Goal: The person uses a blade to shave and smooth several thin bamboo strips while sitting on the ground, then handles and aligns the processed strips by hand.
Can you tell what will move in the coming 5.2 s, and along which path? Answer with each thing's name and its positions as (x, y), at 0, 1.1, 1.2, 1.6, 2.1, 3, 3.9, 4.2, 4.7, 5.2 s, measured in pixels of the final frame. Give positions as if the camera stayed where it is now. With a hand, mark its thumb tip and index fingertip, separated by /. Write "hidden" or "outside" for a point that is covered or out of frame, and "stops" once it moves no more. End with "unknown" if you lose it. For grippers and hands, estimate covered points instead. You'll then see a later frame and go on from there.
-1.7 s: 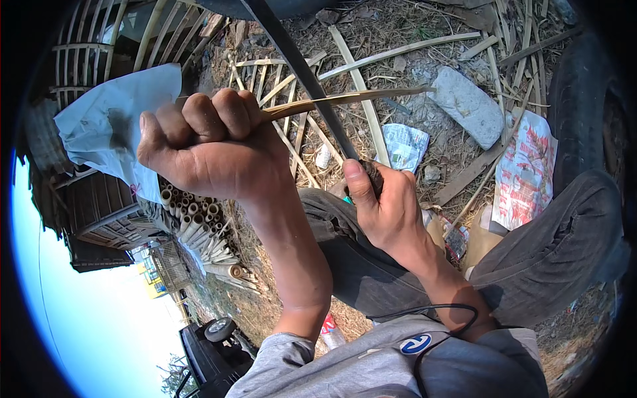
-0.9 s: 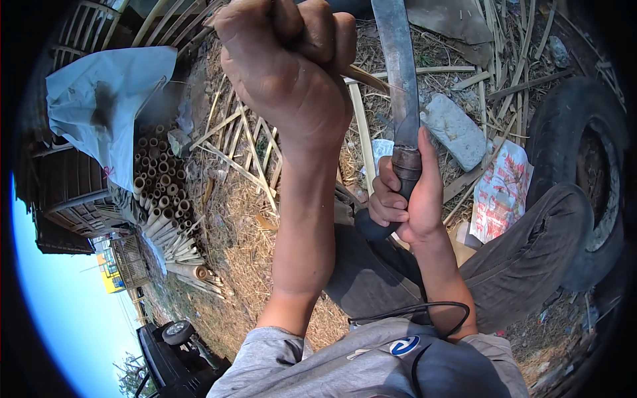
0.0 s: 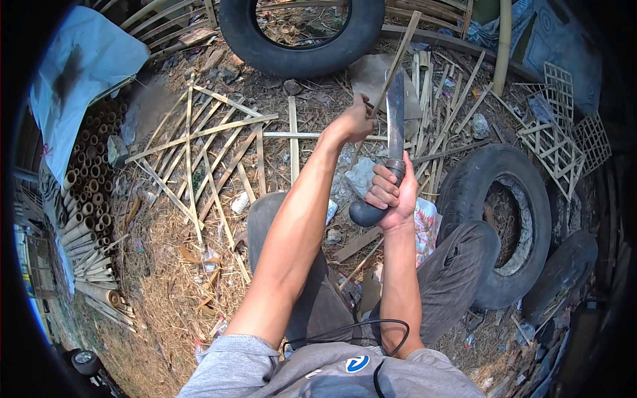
machete with black handle: (395, 134) (420, 115) (402, 117) (357, 142) (392, 136) (387, 136) (356, 148) (364, 144) (345, 146) (376, 136)
thin bamboo strip: (378, 102) (365, 150) (356, 171) (337, 193) (344, 220) (336, 208) (333, 221) (334, 216) stops
left hand: (376, 122)/(370, 108) (367, 111)/(377, 137) (363, 121)/(372, 144) (344, 148)/(352, 169) (357, 186)/(357, 211) (349, 179)/(349, 204) (354, 198)/(341, 220) (353, 190)/(343, 215) (352, 190)/(341, 208) (358, 197)/(345, 214)
right hand: (410, 153)/(398, 180) (429, 142)/(415, 176) (413, 152)/(406, 187) (381, 180)/(393, 197) (401, 162)/(410, 186) (403, 164)/(395, 197) (371, 175)/(382, 196) (375, 175)/(382, 199) (363, 174)/(378, 192) (388, 158)/(399, 183)

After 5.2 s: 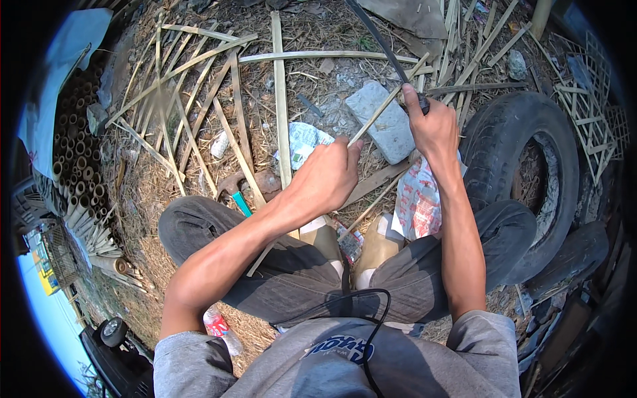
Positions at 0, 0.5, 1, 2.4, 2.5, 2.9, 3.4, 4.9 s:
machete with black handle: (391, 57) (328, 83) (383, 57) (396, 90) (392, 92) (378, 81) (349, 78) (358, 125)
thin bamboo strip: (333, 162) (314, 134) (330, 163) (313, 164) (308, 159) (323, 160) (319, 147) (350, 202)
left hand: (361, 142)/(345, 162) (343, 109)/(329, 128) (356, 140)/(341, 158) (349, 124)/(331, 155) (347, 117)/(331, 151) (362, 126)/(344, 157) (344, 117)/(329, 137) (357, 184)/(354, 186)
right hand: (407, 88)/(420, 121) (358, 122)/(380, 143) (396, 93)/(407, 125) (414, 98)/(417, 135) (412, 100)/(417, 137) (402, 92)/(402, 133) (370, 114)/(384, 139) (388, 176)/(399, 201)

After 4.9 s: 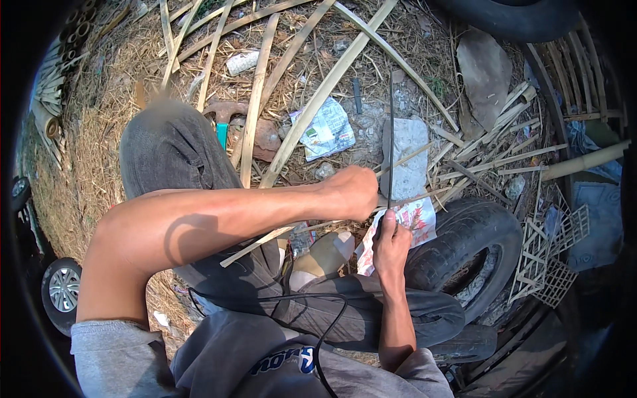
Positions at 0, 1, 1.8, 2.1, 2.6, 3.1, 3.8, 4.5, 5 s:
machete with black handle: (391, 149) (399, 146) (385, 133) (440, 144) (448, 149) (424, 158) (428, 152) (423, 159) (422, 149)
thin bamboo strip: (343, 212) (356, 212) (357, 214) (358, 214) (391, 175) (384, 218) (387, 198) (384, 194) (377, 192)
left hand: (362, 202)/(355, 200) (369, 197)/(361, 195) (367, 200)/(361, 194) (367, 197)/(360, 194) (366, 195)/(367, 183) (467, 385)/(462, 371) outside outside unknown
right hand: (388, 211)/(378, 233) (389, 194)/(382, 213) (387, 182)/(382, 200) (425, 174)/(410, 194) (438, 178)/(422, 197) (431, 178)/(413, 202) (427, 173)/(413, 198) (421, 171)/(401, 193) (419, 166)/(400, 191)

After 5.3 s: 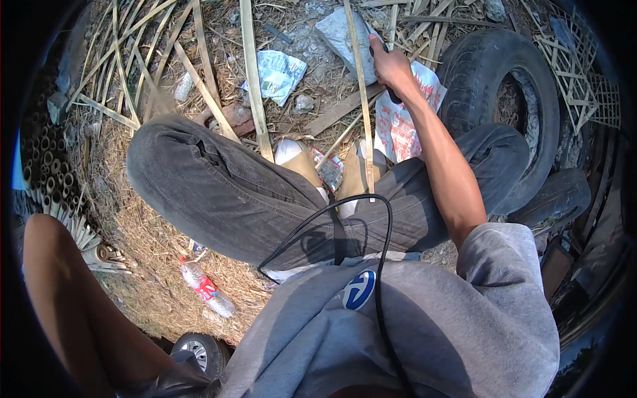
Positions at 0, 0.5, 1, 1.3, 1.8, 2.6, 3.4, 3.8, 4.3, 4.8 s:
machete with black handle: (364, 25) (365, 29) (364, 28) (359, 31) (325, 43) (315, 25) (308, 33) (301, 33) (323, 22) (323, 21)
thin bamboo strip: (362, 90) (361, 96) (361, 96) (354, 89) (348, 93) (326, 67) (324, 74) (320, 75) stops
right hand: (368, 35)/(375, 70) (369, 38)/(377, 73) (370, 38)/(380, 73) (364, 40)/(375, 72) (343, 65)/(361, 89) (334, 56)/(345, 82) (330, 62)/(354, 77) (325, 59)/(351, 71) (336, 43)/(362, 67) (333, 52)/(353, 47)

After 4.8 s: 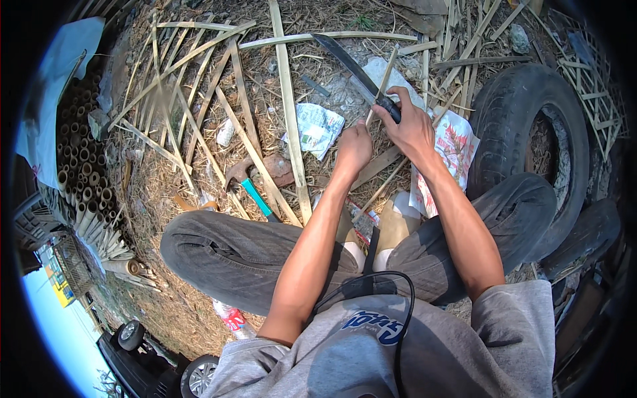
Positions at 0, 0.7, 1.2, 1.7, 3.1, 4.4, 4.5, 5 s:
machete with black handle: (361, 77) (365, 79) (367, 82) (362, 80) (374, 89) (367, 81) (366, 81) (371, 79)
right hand: (373, 109)/(392, 102) (391, 101)/(397, 101) (390, 100)/(397, 103) (378, 116)/(395, 108) (428, 81)/(398, 111) (384, 109)/(383, 98) (387, 105)/(388, 93) (376, 110)/(395, 110)

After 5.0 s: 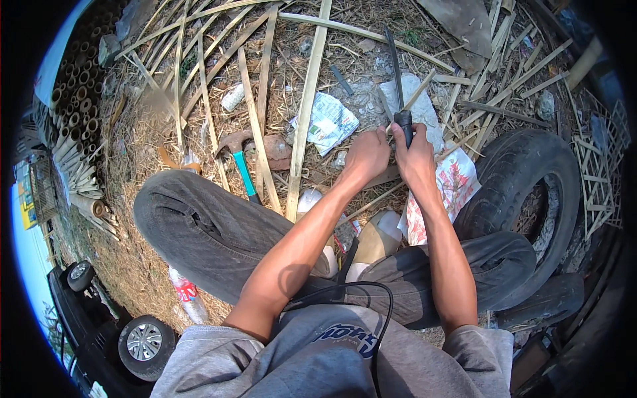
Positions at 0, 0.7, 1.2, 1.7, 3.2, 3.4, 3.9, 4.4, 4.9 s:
machete with black handle: (400, 95) (429, 87) (393, 90) (393, 83) (391, 78) (392, 94) (382, 92) (373, 96) (374, 98)
thin bamboo strip: (373, 146) (362, 139) (354, 145) (353, 144) (297, 117) (327, 159) (331, 153) (328, 158) (327, 158)
left hand: (383, 126)/(379, 145) (374, 118)/(367, 144) (372, 117)/(366, 139) (369, 118)/(361, 144) (344, 109)/(330, 116) (347, 140)/(342, 150) (342, 143)/(338, 150) (340, 146)/(336, 154) (341, 151)/(331, 148)
right hand: (395, 126)/(412, 132) (425, 113)/(429, 135) (399, 118)/(407, 138) (399, 112)/(403, 134) (388, 107)/(399, 126) (383, 133)/(386, 142) (372, 129)/(375, 139) (371, 131)/(378, 134) (370, 134)/(377, 142)

